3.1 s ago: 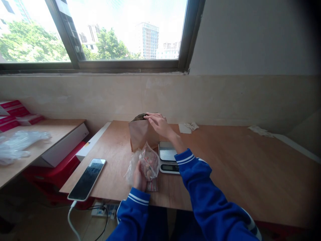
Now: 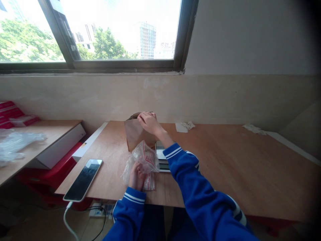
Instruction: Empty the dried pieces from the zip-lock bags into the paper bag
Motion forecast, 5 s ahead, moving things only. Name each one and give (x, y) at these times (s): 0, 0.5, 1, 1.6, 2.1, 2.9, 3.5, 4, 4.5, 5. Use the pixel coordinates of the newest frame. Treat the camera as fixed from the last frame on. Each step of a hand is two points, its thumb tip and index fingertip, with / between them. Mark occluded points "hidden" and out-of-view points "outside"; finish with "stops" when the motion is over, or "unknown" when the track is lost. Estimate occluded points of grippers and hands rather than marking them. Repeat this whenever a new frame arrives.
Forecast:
clear zip-lock bag with red seal: hidden (146, 158) (146, 158) (156, 161) (156, 167) (149, 174) (141, 169) stops
right hand: (139, 118)/(139, 121) (144, 113)/(141, 116) (147, 124)/(145, 123) (168, 143)/(163, 146) (170, 153)/(165, 156) (155, 162)/(155, 162) (171, 160)/(166, 159) (182, 168)/(174, 165) (181, 170)/(174, 167) (197, 167)/(190, 163)

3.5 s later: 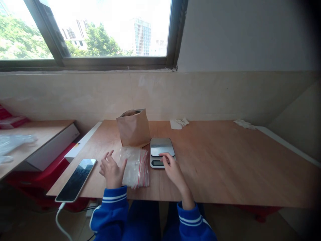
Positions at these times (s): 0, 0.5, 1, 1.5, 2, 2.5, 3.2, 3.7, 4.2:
left hand: (125, 157)/(114, 150) (144, 164)/(142, 153) (144, 162)/(139, 151) (138, 159)/(142, 153) (122, 123)/(125, 118) (137, 109)/(137, 112) (136, 118)/(137, 120) (139, 113)/(137, 116) (147, 109)/(143, 108)
right hand: (164, 157)/(159, 156) (175, 164)/(167, 162) (174, 165)/(167, 163) (189, 162)/(183, 158) (190, 164)/(185, 163) stops

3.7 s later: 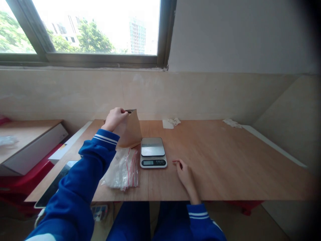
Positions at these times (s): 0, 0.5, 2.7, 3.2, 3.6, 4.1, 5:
orange-brown dried peel piece: hidden (127, 109) (153, 143) stops
left hand: (128, 113)/(127, 116) (135, 109)/(131, 108) (129, 117)/(130, 119) (128, 116)/(126, 114) (125, 114)/(125, 114) (126, 117)/(128, 120) (130, 116)/(127, 120)

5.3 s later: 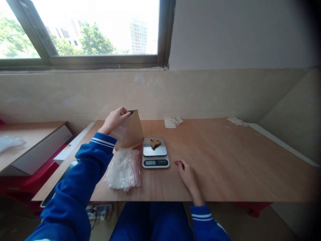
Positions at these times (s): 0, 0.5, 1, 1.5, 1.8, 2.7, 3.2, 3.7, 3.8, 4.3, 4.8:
dark dried peel piece: hidden hidden (155, 157) (145, 153) (145, 152) (184, 159) stops
left hand: (131, 114)/(128, 115) (156, 132)/(158, 131) (158, 151)/(160, 151) (147, 145)/(148, 147) (144, 146)/(145, 146) (126, 108)/(128, 108) unknown
right hand: (179, 164)/(175, 164) (174, 155)/(170, 147) (164, 154)/(166, 149) (162, 147)/(164, 148) (161, 146)/(165, 144) (185, 158)/(185, 156) (184, 159)/(184, 158) stops

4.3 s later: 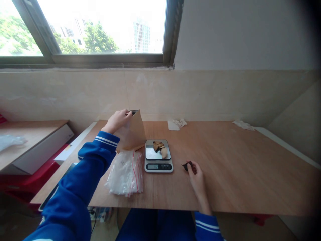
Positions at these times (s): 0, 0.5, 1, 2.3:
pale oval dried peel piece: hidden (144, 129) (153, 152) (152, 153)
left hand: (131, 113)/(130, 117) (145, 133)/(149, 127) (157, 157)/(158, 151) (140, 130)/(141, 128)

